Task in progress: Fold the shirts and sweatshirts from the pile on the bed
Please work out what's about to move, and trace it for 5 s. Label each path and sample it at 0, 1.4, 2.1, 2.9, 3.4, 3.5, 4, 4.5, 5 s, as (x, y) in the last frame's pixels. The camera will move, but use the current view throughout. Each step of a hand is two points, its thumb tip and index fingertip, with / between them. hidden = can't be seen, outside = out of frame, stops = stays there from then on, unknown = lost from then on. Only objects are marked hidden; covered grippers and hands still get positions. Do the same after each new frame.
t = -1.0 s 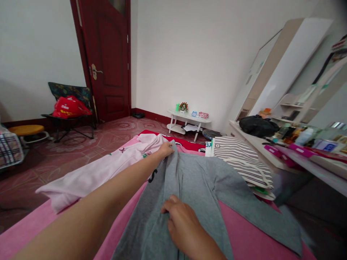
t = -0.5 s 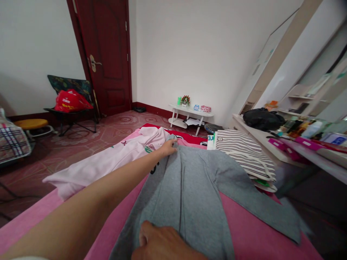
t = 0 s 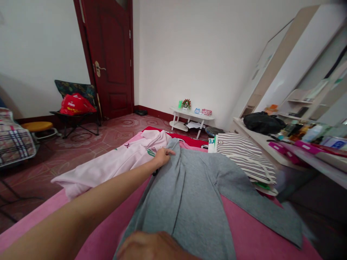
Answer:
grey long-sleeve shirt with black lettering: (182, 199) (176, 224) (188, 216) (187, 217) (180, 222) (179, 228) (180, 231) (178, 231) (171, 217)
left hand: (168, 157)/(174, 154) (156, 239)/(165, 205) (184, 234)/(189, 205) (184, 229)/(190, 207) (183, 228)/(192, 211) (182, 228)/(193, 220) (180, 191)/(186, 172) (186, 166)/(186, 164) (181, 129)/(183, 130)

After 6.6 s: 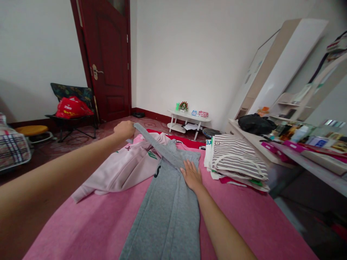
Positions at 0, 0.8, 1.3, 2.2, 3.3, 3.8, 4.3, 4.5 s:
grey long-sleeve shirt with black lettering: (171, 196) (174, 193) (175, 192) (176, 199) (165, 236) (167, 232) (177, 191) (178, 188)
left hand: (136, 128)/(137, 126) outside outside (191, 200)/(187, 177) outside outside (169, 166)/(167, 165) (165, 186)/(162, 170)

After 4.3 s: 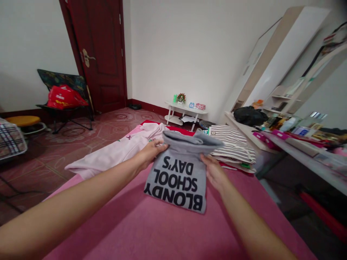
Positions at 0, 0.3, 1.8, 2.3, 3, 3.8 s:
grey long-sleeve shirt with black lettering: (178, 172) (177, 171) (180, 177) (177, 149) (186, 191) (201, 190)
left hand: (171, 151)/(168, 151) (166, 170)/(163, 157) (165, 188)/(166, 177) (191, 181)/(203, 174) (168, 183)/(164, 177) (192, 172)/(196, 178)

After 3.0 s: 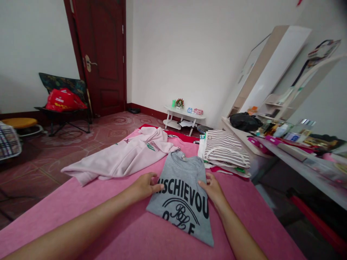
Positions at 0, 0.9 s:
grey long-sleeve shirt with black lettering: (182, 194) (196, 193)
left hand: (164, 185)/(160, 180) (187, 174)/(191, 180)
right hand: (198, 180)/(202, 174) (193, 181)/(191, 176)

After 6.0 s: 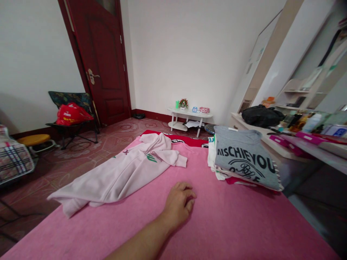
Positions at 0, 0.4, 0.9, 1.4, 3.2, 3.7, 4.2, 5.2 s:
pale pink sweatshirt with green logo: (126, 170) (126, 170) (126, 170) (131, 167) (170, 209) (174, 176) (178, 152) (179, 164)
left hand: (191, 202)/(197, 199) (189, 199)/(196, 198) (190, 210)/(194, 203) (106, 202)/(116, 178) (134, 199)/(128, 198) unknown

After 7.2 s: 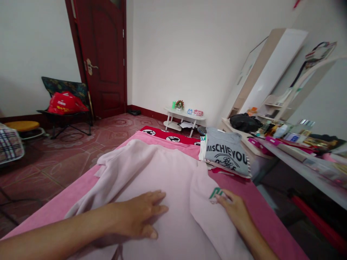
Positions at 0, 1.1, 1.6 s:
pale pink sweatshirt with green logo: (165, 199) (159, 189) (167, 187)
left hand: (152, 240)/(169, 206) (144, 142)/(144, 137) (153, 147)/(153, 143)
right hand: (220, 196)/(218, 193) (195, 159)/(197, 161) (188, 161)/(190, 156)

